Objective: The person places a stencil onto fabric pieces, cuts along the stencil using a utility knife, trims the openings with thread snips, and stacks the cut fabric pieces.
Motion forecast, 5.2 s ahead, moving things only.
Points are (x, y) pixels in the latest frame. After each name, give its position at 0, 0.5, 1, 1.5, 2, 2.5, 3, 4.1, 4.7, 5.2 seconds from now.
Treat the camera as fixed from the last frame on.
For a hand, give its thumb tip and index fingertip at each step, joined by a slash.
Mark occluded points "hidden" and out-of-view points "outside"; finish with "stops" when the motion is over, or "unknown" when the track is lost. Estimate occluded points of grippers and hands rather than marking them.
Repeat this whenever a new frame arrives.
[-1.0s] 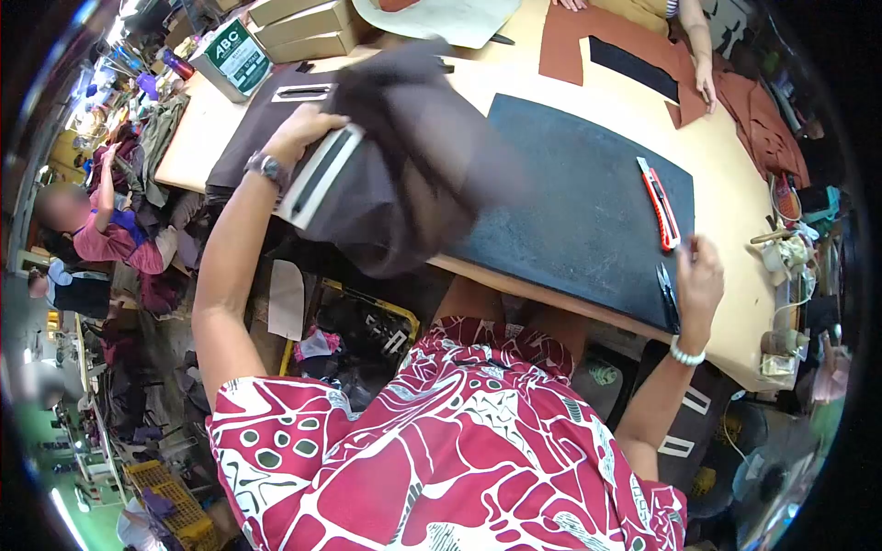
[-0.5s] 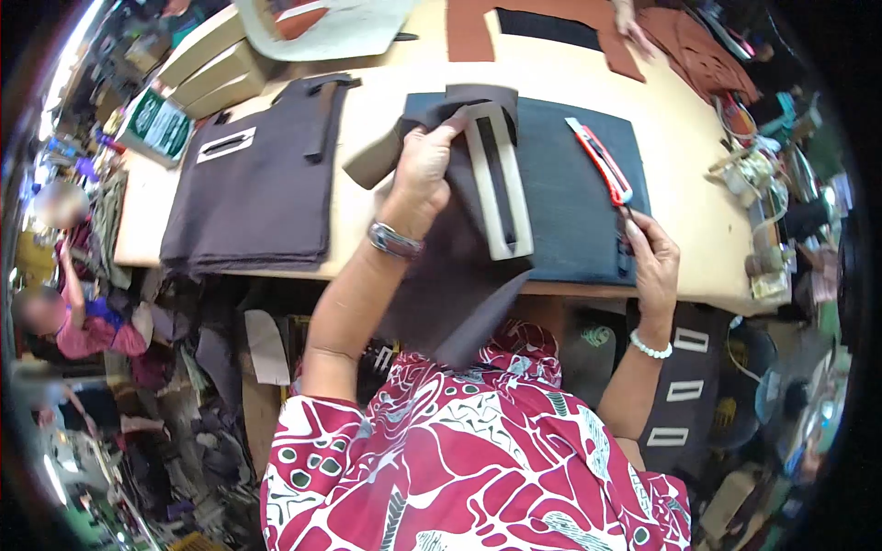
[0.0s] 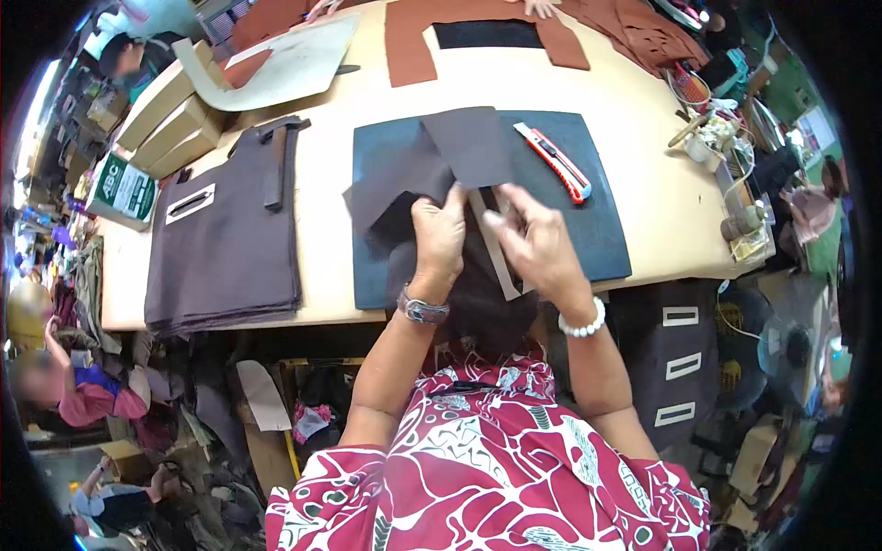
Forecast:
dark brown fabric piece with beige slotted rectangle: (448, 220) (412, 254) (390, 229) (414, 225) (408, 228) (404, 234) (405, 229) (418, 227) (422, 217) (429, 217)
black thread snips: hidden hidden hidden (483, 227) (476, 237) (468, 238) (478, 245) (481, 258) (490, 246) (498, 246)
left hand: (462, 177)/(469, 170) (353, 235)/(359, 226) (401, 176)/(404, 169) (432, 183)/(435, 178) (424, 188)/(426, 182) (424, 199)/(426, 192) (424, 198)/(426, 192) (445, 204)/(450, 200) (462, 218)/(461, 209) (463, 208)/(460, 198)
right hand: (495, 213)/(503, 199) (456, 124)/(450, 86) (489, 191)/(478, 176) (488, 212)/(487, 218) (487, 228)/(491, 231) (478, 224)/(484, 226) (485, 234)/(490, 236) (495, 244)/(493, 248) (505, 233)/(505, 235) (508, 228)/(504, 234)

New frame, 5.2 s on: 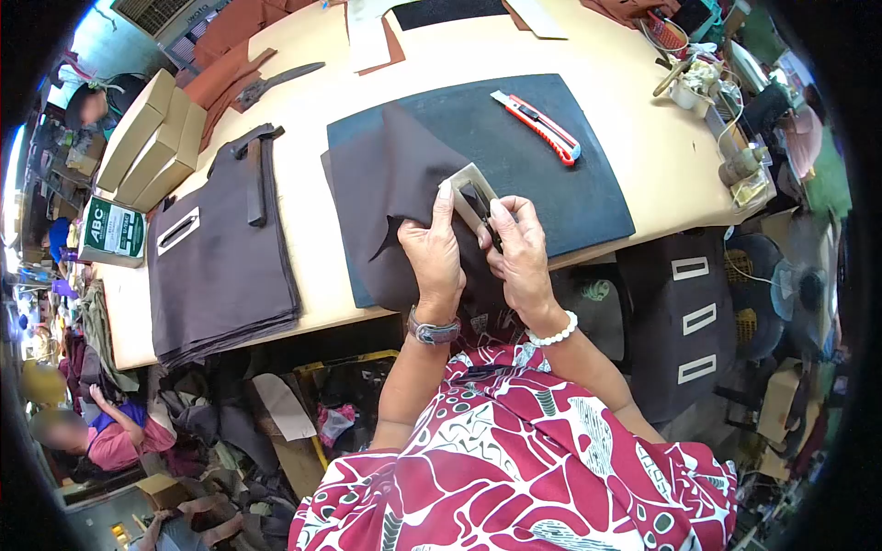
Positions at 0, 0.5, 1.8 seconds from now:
dark brown fabric piece with beige slotted rectangle: (411, 204) (416, 214) (401, 243)
black thread snips: (487, 223) hidden (574, 204)
left hand: (444, 188)/(441, 178) (436, 184)/(430, 174) (387, 185)/(385, 177)
right hand: (495, 202)/(493, 209) (534, 197)/(536, 195) (456, 233)/(456, 202)

